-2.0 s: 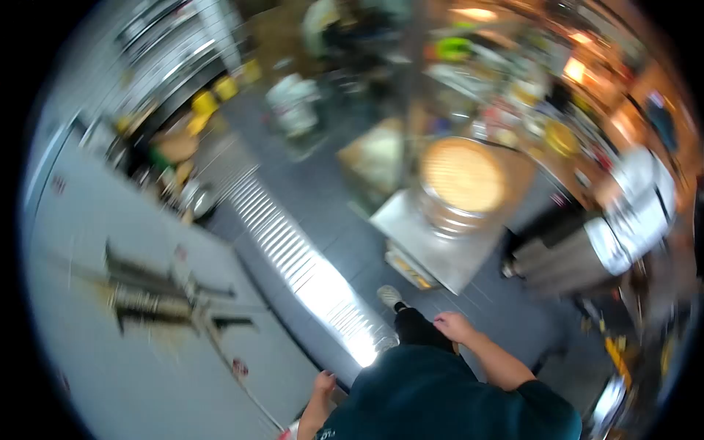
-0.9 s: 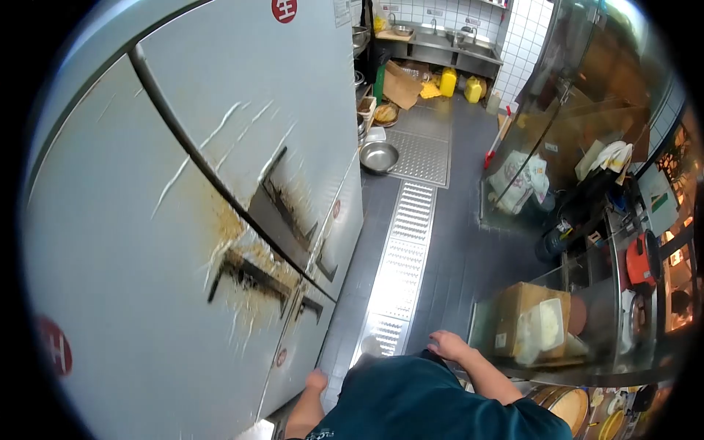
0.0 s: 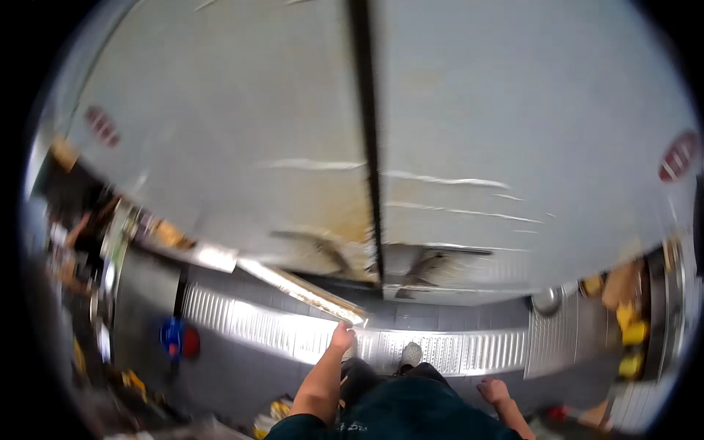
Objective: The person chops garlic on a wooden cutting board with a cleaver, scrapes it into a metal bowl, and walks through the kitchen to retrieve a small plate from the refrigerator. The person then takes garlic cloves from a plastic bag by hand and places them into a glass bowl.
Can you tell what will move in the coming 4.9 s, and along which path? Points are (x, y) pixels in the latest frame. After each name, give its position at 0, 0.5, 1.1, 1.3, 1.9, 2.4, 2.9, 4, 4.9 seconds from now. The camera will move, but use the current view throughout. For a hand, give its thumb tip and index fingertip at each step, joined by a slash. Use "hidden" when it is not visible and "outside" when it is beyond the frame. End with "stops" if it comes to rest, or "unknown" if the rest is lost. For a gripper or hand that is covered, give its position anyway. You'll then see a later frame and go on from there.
grey refrigerator door: (299, 291) (265, 327) (254, 326) (259, 324) (259, 324) (259, 324) (259, 324) (250, 321) (287, 281)
round white plastic tub: hidden hidden hidden hidden hidden hidden hidden (252, 353) (227, 406)
round red lid: hidden hidden hidden hidden hidden hidden hidden (249, 349) (224, 403)
left hand: (350, 330)/(349, 323) (263, 395)/(270, 388) (248, 403)/(250, 398) (275, 403)/(279, 400) (372, 370)/(366, 368) (379, 360)/(375, 358) (367, 351)/(364, 351) (230, 380)/(225, 384) (215, 412)/(215, 399)
right hand: (477, 386)/(483, 383) (427, 362)/(429, 350) (360, 397)/(364, 385) (342, 373)/(345, 363) (322, 228)/(324, 217) (314, 197)/(318, 190) (299, 190)/(303, 182) (266, 355)/(270, 352) (230, 384)/(232, 385)

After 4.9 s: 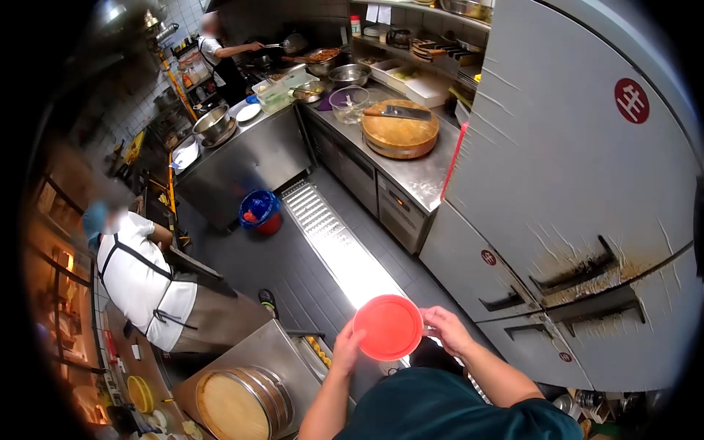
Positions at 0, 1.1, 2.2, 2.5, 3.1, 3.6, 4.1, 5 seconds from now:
round white plastic tub: (388, 331) (384, 196) (335, 145) (347, 142) (358, 144) (359, 149) (359, 146) (367, 148)
round red lid: (388, 327) (383, 188) (333, 137) (346, 135) (358, 137) (359, 142) (359, 139) (354, 103)
left hand: (362, 329)/(364, 314) (340, 208)/(338, 213) (330, 153)/(331, 145) (344, 155)/(347, 144) (356, 152)/(359, 146) (359, 158)/(364, 146) (359, 155)/(364, 144) (340, 113)/(342, 99)
right hand: (428, 313)/(422, 315) (405, 193)/(402, 193) (346, 155)/(345, 155) (357, 151)/(356, 153) (370, 155)/(368, 156) (371, 158)/(369, 159) (370, 155)/(367, 157) (377, 157)/(375, 156)

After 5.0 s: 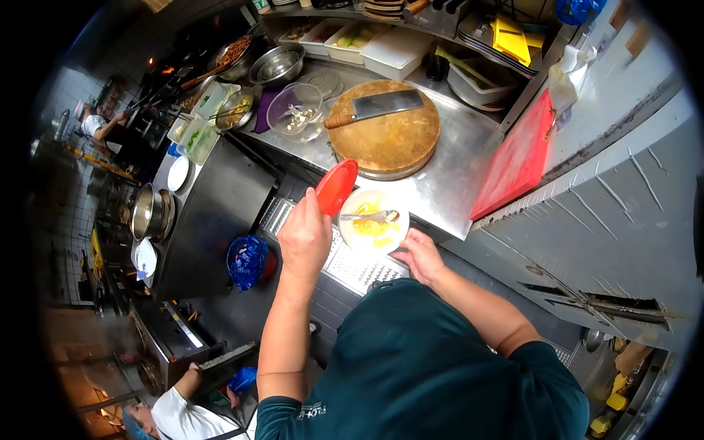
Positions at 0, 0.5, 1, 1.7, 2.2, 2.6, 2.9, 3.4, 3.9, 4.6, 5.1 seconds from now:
round white plastic tub: (374, 222) (384, 215) (401, 208) (417, 204) (454, 191) (456, 183) (456, 183) (456, 183) (456, 183) (462, 169) (480, 137)
round red lid: (336, 188) (361, 182) (374, 182) (417, 199) (456, 185) (458, 180) (458, 180) (458, 180) (458, 180) (464, 165) (483, 134)
left hand: (319, 213)/(310, 188) (342, 213)/(340, 187) (360, 214)/(357, 195) (418, 239)/(418, 226) (368, 286)/(360, 275) (353, 331)/(354, 332) (349, 348)/(358, 346) (343, 344)/(352, 342) (316, 337)/(325, 335) (284, 217)/(286, 216) (270, 156)/(269, 160)
right hand: (398, 240)/(392, 233) (407, 234)/(401, 228) (423, 228)/(417, 223) (439, 223)/(435, 215) (457, 203)/(456, 194) (445, 247)/(446, 246) (449, 283)/(444, 289) (447, 299)/(435, 305) (424, 309)/(422, 313) (468, 175)/(456, 172) (446, 131)/(458, 135)

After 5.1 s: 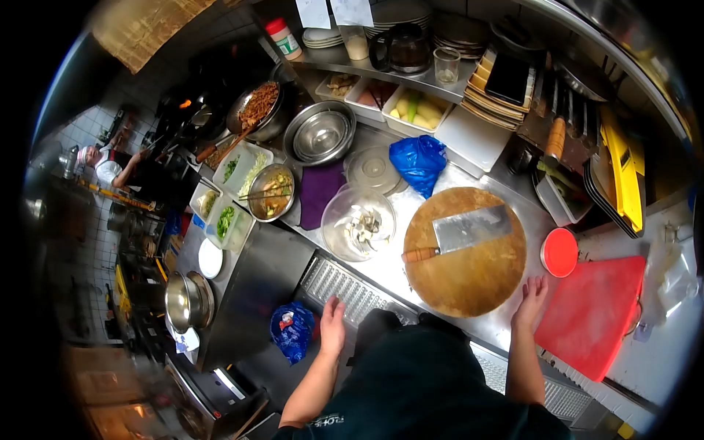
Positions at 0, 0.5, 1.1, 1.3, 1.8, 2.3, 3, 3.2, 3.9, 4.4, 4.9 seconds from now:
left hand: (340, 305)/(335, 297) (312, 199)/(306, 189) (419, 234)/(436, 208) (419, 335)/(444, 322) (413, 349)/(422, 336) (469, 358)/(468, 350) outside/(582, 438) (578, 409)/(579, 402) (632, 403)/(632, 399) (628, 401)/(627, 398) (637, 408)/(637, 404)
right hand: (536, 280)/(543, 275) (519, 310)/(535, 310) (411, 391)/(431, 403) (400, 406)/(419, 418) outside outside outside outside outside unknown

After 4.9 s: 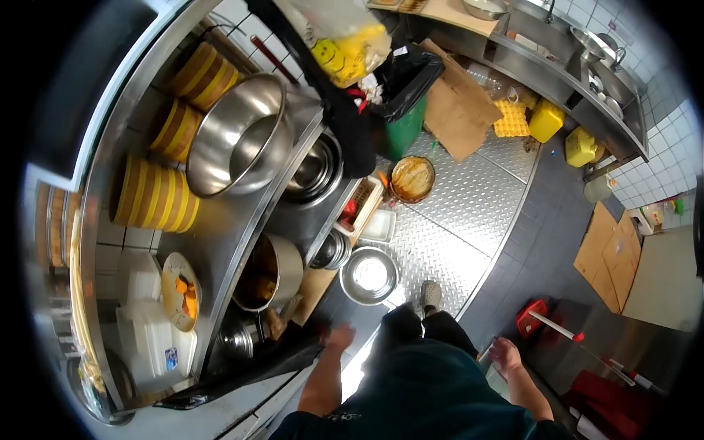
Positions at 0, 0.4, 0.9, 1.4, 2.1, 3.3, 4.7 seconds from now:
large steel mixing bowl: (310, 169) (310, 169) (319, 184) (317, 176) (464, 202) (483, 220) (483, 226)
left hand: (353, 329)/(349, 325) (322, 217)/(321, 218) (292, 185)/(298, 190) (284, 185)/(287, 185) (434, 219)/(433, 219) (300, 192)/(299, 197) (300, 175)/(296, 177)
right hand: (500, 340)/(498, 337) (515, 326)/(513, 324) (515, 297)/(511, 295) (509, 231)/(514, 229) (492, 219)/(490, 217) (503, 231)/(502, 229) (501, 236)/(500, 235)

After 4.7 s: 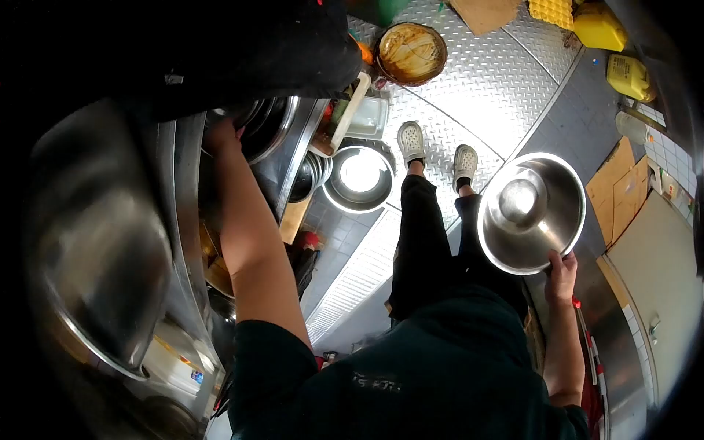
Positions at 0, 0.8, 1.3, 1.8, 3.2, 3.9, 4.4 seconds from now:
large steel mixing bowl: (531, 213) (524, 210) (515, 212) (514, 214) (363, 242) (498, 207) (416, 344)
small steel bowl: (233, 112) (331, 224) (301, 180) stops
steel mixing bowl: hidden (237, 93) (237, 93) (243, 98) (357, 223) (485, 187) (412, 327)
left hand: (230, 112)/(226, 114) (329, 262)/(321, 258) (303, 211)/(305, 207) (236, 125)/(239, 130) (349, 306)/(352, 295) (450, 226)/(450, 220) (414, 364)/(416, 357)
right hand: (551, 251)/(551, 242) (549, 243)/(546, 234) (541, 239)/(539, 233) (542, 245)/(541, 237) (422, 194)/(415, 145) (530, 163)/(533, 170) (406, 324)/(410, 323)

